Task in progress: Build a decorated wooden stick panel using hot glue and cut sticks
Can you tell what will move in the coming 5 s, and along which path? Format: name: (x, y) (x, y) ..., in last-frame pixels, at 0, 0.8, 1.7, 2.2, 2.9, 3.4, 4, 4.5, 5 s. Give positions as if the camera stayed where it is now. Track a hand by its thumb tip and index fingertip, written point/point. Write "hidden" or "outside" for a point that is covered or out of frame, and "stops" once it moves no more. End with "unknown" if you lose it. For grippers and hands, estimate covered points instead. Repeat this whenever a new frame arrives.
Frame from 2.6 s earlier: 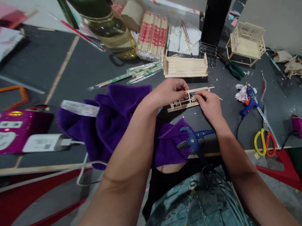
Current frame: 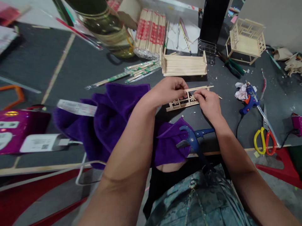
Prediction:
left hand: (185, 95)/(187, 93) (184, 95)/(187, 93) (187, 96)/(190, 94) (192, 96)/(190, 97) (190, 97)/(187, 99) (189, 98)/(187, 99) (190, 98)/(189, 97) (189, 96)/(191, 95) (189, 94)/(193, 95)

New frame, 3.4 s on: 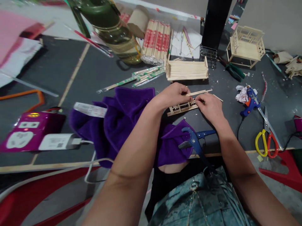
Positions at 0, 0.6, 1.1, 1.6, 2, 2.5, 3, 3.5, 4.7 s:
short cut wooden stick: hidden hidden hidden hidden hidden hidden hidden (207, 95) (199, 98)
left hand: (191, 100)/(189, 102) (192, 100)/(191, 100) (191, 98)/(193, 98) stops
right hand: (197, 101)/(194, 103) (198, 101)/(195, 104) (197, 101)/(194, 105) (197, 101)/(194, 104) (197, 101)/(194, 104) (197, 100)/(194, 104) (196, 101)/(194, 104) (233, 84)/(229, 88) (199, 97)/(198, 99)

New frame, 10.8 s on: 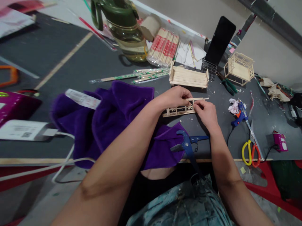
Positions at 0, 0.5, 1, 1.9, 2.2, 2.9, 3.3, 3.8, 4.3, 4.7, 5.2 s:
short cut wooden stick: (193, 105) (193, 105) (193, 105) (202, 103) (207, 98) (201, 107) (201, 107) (195, 108) (195, 108) (198, 105) (197, 106)
left hand: (189, 105)/(191, 104) (189, 106)/(191, 104) (189, 105)/(191, 104) (189, 97)/(194, 99) (191, 95)/(198, 94) (205, 108)/(201, 106) (189, 94)/(185, 91) (180, 91)/(181, 91) (181, 97)/(186, 97) (183, 101)/(185, 105) (184, 99)/(185, 103)
right hand: (194, 105)/(191, 106) (194, 105)/(191, 106) (195, 105)/(191, 106) (203, 101)/(201, 103) (207, 98)/(206, 100) (200, 108)/(199, 112) (202, 107)/(201, 109) (197, 107)/(197, 111) (196, 105)/(197, 111) (198, 102)/(199, 107) (197, 102)/(196, 107)

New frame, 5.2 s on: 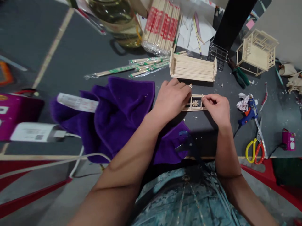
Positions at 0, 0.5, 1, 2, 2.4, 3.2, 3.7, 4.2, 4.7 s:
short cut wooden stick: (202, 102) (200, 99) (199, 100) (198, 100) (198, 100) (198, 100) (198, 100) (203, 91) (203, 94)
left hand: (188, 94)/(189, 97) (188, 95)/(191, 97) (190, 95)/(190, 97) (190, 95)/(190, 98) (190, 96)/(191, 98) (190, 95)/(191, 98) (192, 95)/(193, 98) (203, 95)/(205, 94) (204, 94)/(200, 91)
right hand: (202, 98)/(201, 103) (201, 97)/(200, 102) (200, 98)/(198, 102) (199, 99)/(197, 102) (199, 98)/(197, 102) (199, 98)/(198, 102) (199, 99)/(197, 102) (202, 93)/(199, 95) (200, 95)/(199, 96)

